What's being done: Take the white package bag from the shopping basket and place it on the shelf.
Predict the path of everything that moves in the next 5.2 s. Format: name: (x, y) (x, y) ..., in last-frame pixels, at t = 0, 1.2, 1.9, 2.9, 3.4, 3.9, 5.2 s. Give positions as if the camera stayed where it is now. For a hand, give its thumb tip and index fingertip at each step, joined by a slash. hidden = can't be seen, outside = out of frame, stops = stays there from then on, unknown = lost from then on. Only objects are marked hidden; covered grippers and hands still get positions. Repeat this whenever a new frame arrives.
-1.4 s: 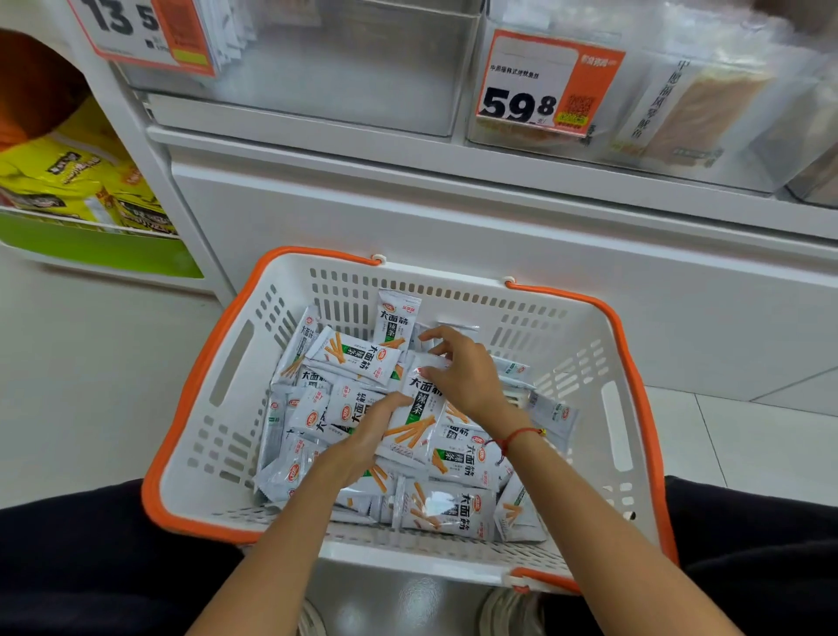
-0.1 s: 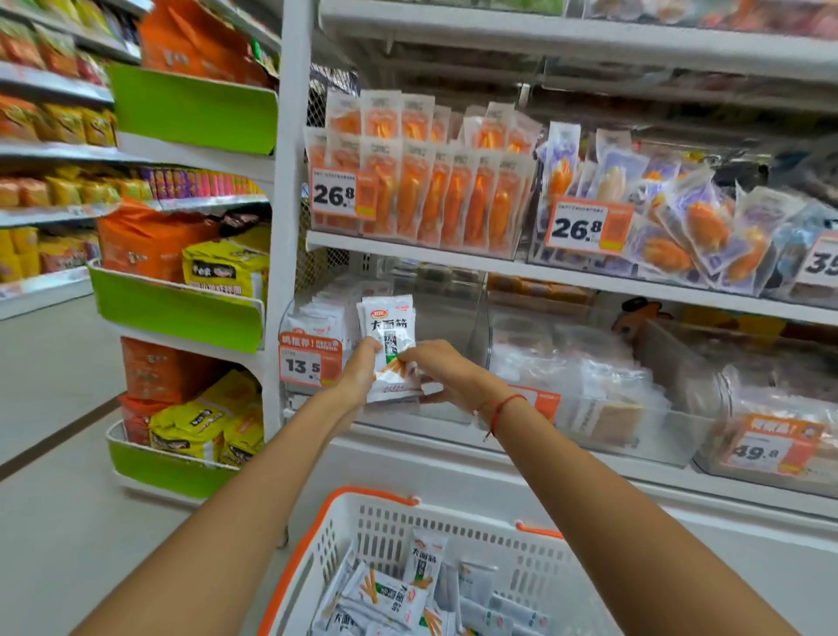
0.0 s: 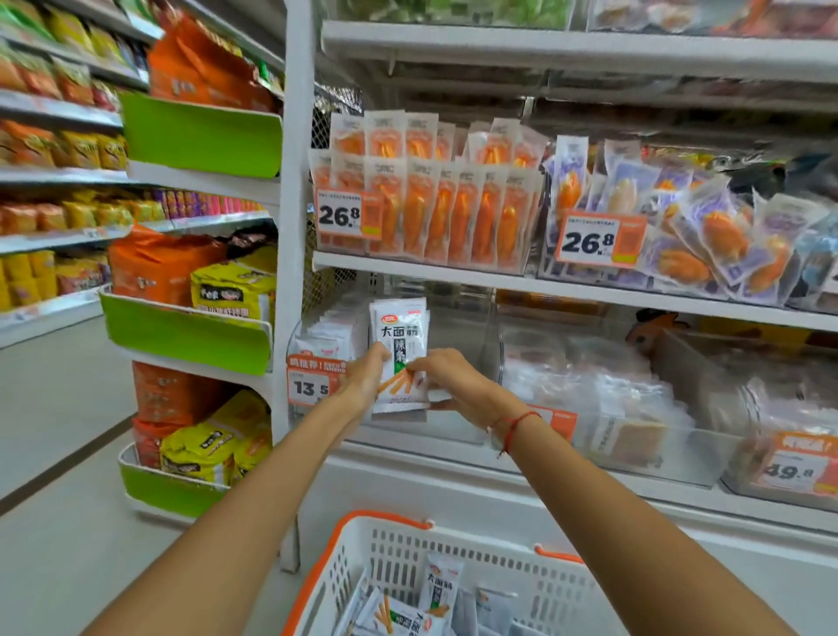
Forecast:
white snack packet bunch: (399, 354) (388, 339) (382, 339) stops
white snack packet bunch: hidden hidden hidden hidden hidden outside (391, 558)
left hand: (394, 344)/(402, 360) (387, 337)/(397, 334) (376, 356)/(387, 338) (391, 346)/(389, 338) (424, 486)/(418, 493) outside (392, 573)/(389, 581)
right hand: (411, 370)/(401, 372) (385, 349)/(398, 335) (391, 350)/(404, 335) (409, 338)/(403, 337) (462, 519)/(449, 519) outside (411, 576)/(402, 586)

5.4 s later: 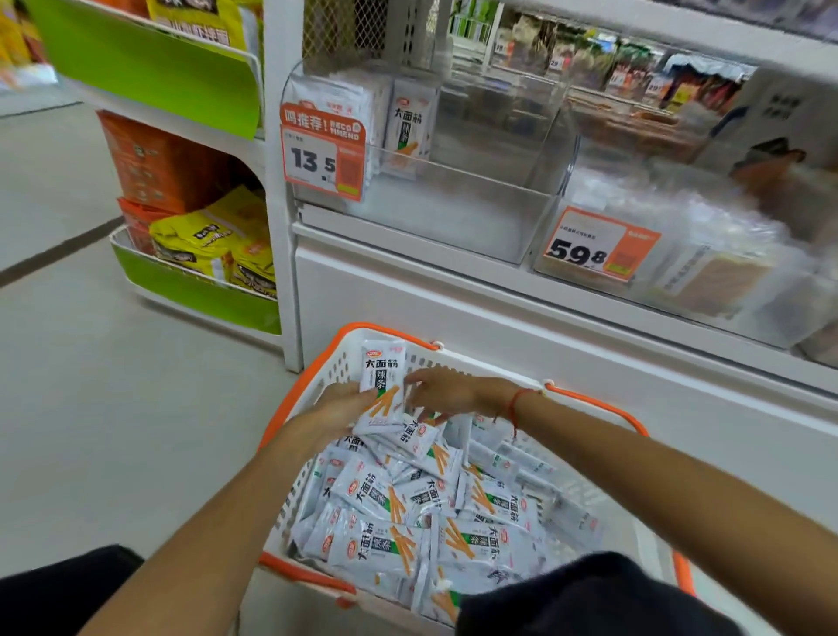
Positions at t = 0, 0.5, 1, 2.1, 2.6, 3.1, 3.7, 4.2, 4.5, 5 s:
white snack packet bunch: (381, 386) (343, 419) (353, 429) (396, 443) (349, 430) (406, 423) (427, 296) (429, 106) (409, 118) (409, 141)
left hand: (379, 391)/(380, 395) (342, 429)/(346, 439) (350, 441)/(348, 438) (401, 425)/(385, 435) (340, 423)/(350, 432) (385, 407)/(370, 408) (437, 289)/(430, 299) (423, 96)/(423, 108) (401, 91)/(387, 51) (392, 118)/(400, 62)
right hand: (410, 401)/(399, 392) (406, 438)/(401, 422) (418, 438)/(414, 440) (394, 413)/(412, 386) (391, 450)/(393, 433) (424, 430)/(421, 416) (435, 304)/(416, 299) (433, 108)/(425, 110) (409, 124)/(421, 115) (395, 159)/(405, 165)

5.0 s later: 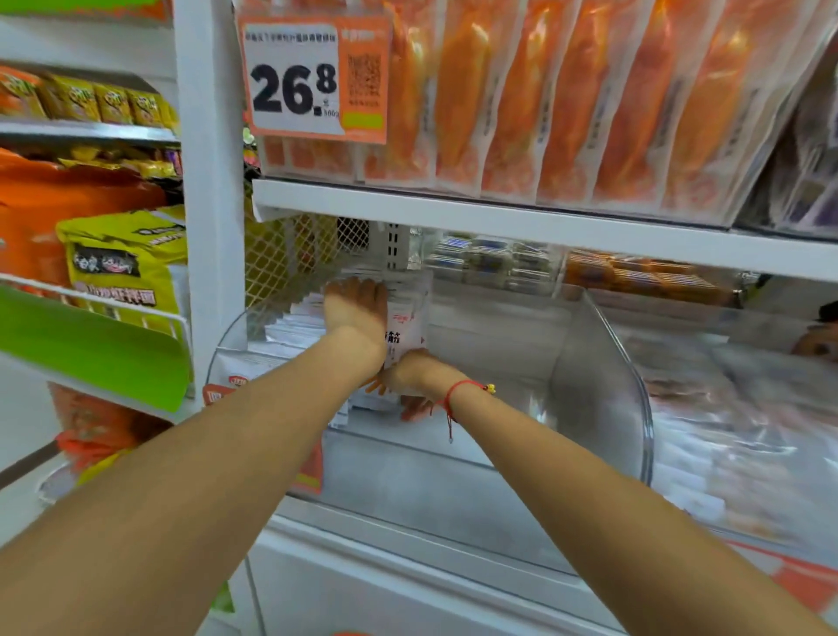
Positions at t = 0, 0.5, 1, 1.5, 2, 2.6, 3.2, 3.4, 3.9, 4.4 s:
white snack packet bunch: (397, 351) (394, 353) (379, 359) stops
left hand: (372, 334)/(377, 272) (368, 326)/(376, 263) (383, 387)/(376, 351) outside outside outside outside outside outside outside
right hand: (380, 380)/(394, 377) (390, 377)/(406, 380) (460, 436)/(441, 429) outside outside outside outside outside outside outside

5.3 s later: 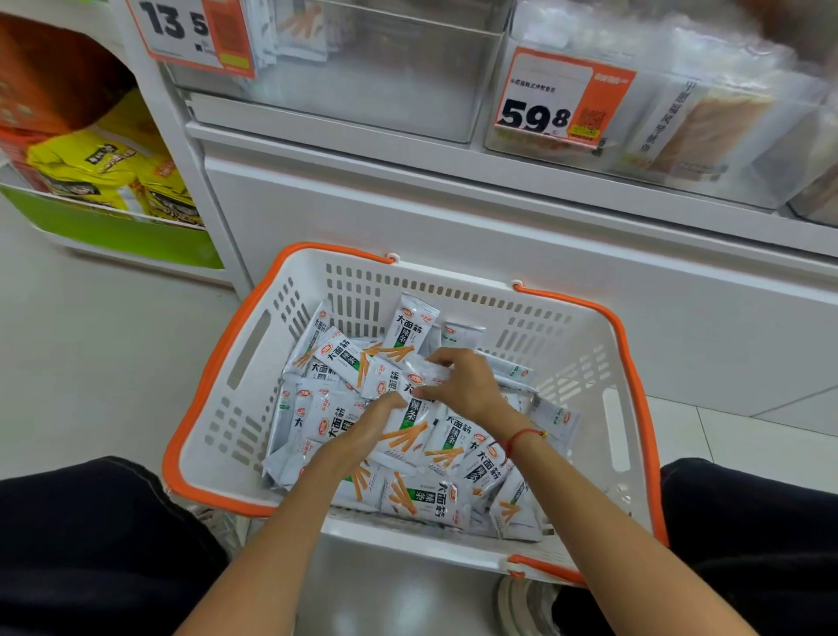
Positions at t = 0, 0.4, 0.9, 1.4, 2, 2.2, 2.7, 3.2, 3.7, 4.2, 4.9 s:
white snack packet bunch: (410, 413) (385, 362) (348, 169) outside (315, 6) (311, 20) (310, 29) (311, 27) (312, 15) (296, 25) (296, 25)
left hand: (406, 398)/(411, 412) (381, 356)/(371, 352) (329, 149)/(337, 140) outside outside outside outside outside/(310, 0) outside outside (342, 389)/(340, 389)
right hand: (411, 389)/(424, 366) (399, 359)/(396, 354) (342, 149)/(345, 124) outside outside (302, 0)/outside (296, 28)/(326, 10) (318, 13)/(316, 32) (343, 32)/(304, 22) (400, 30)/(376, 34) (426, 409)/(411, 410)

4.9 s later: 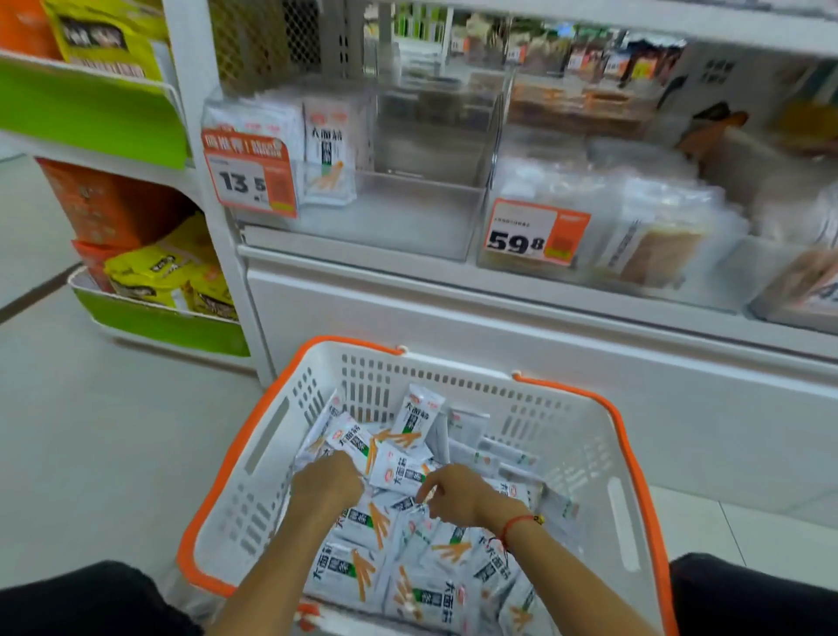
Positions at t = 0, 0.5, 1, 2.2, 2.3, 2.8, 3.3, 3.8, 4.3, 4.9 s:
white snack packet bunch: (363, 521) (353, 542) (380, 492) (365, 487) (330, 475) (342, 482) (402, 474) (411, 477) (408, 483) (419, 456)
left hand: (350, 476)/(348, 475) (345, 525)/(340, 523) (373, 479)/(371, 482) (354, 481)/(358, 476) (321, 473)/(324, 467) (329, 477)/(348, 475) (391, 467)/(407, 471) (416, 475)/(422, 468) (411, 482)/(420, 478) (405, 464)/(420, 455)
right hand: (432, 498)/(417, 499) (383, 548)/(392, 553) (407, 542)/(398, 539) (399, 459)/(416, 446) (393, 496)/(402, 488) (426, 505)/(434, 521) (408, 473)/(419, 472) (470, 471)/(464, 489) (475, 543)/(485, 531) (440, 465)/(434, 455)

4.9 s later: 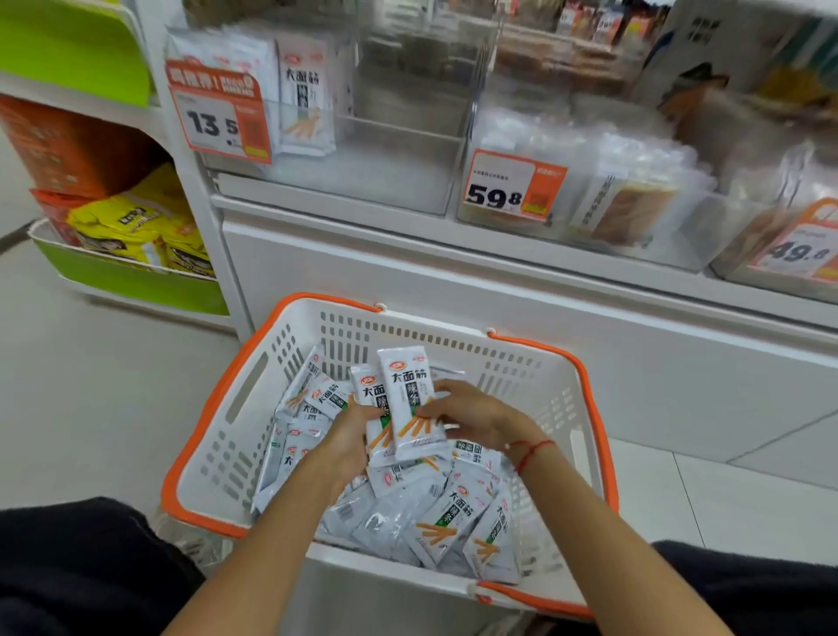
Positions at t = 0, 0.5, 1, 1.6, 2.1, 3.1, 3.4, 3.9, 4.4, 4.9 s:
white snack packet bunch: (397, 407) (374, 300) (345, 141) (318, 114) (317, 137) (317, 135) (308, 121) (293, 125) stops
left hand: (383, 414)/(398, 407) (342, 285)/(378, 284) (319, 66)/(326, 94) (290, 69)/(267, 10) (287, 84)/(301, 12) (272, 78)/(290, 10) (268, 48)/outside (346, 274)/(351, 262) (358, 423)/(365, 414) (387, 422)/(398, 400)
right hand: (417, 414)/(412, 406) (361, 299)/(365, 300) (336, 102)/(331, 98) (303, 99)/(314, 54) (302, 126)/(338, 103) (311, 129)/(328, 123) (336, 87)/(343, 64) (435, 291)/(423, 289) (428, 444)/(415, 446) (430, 457)/(427, 422)

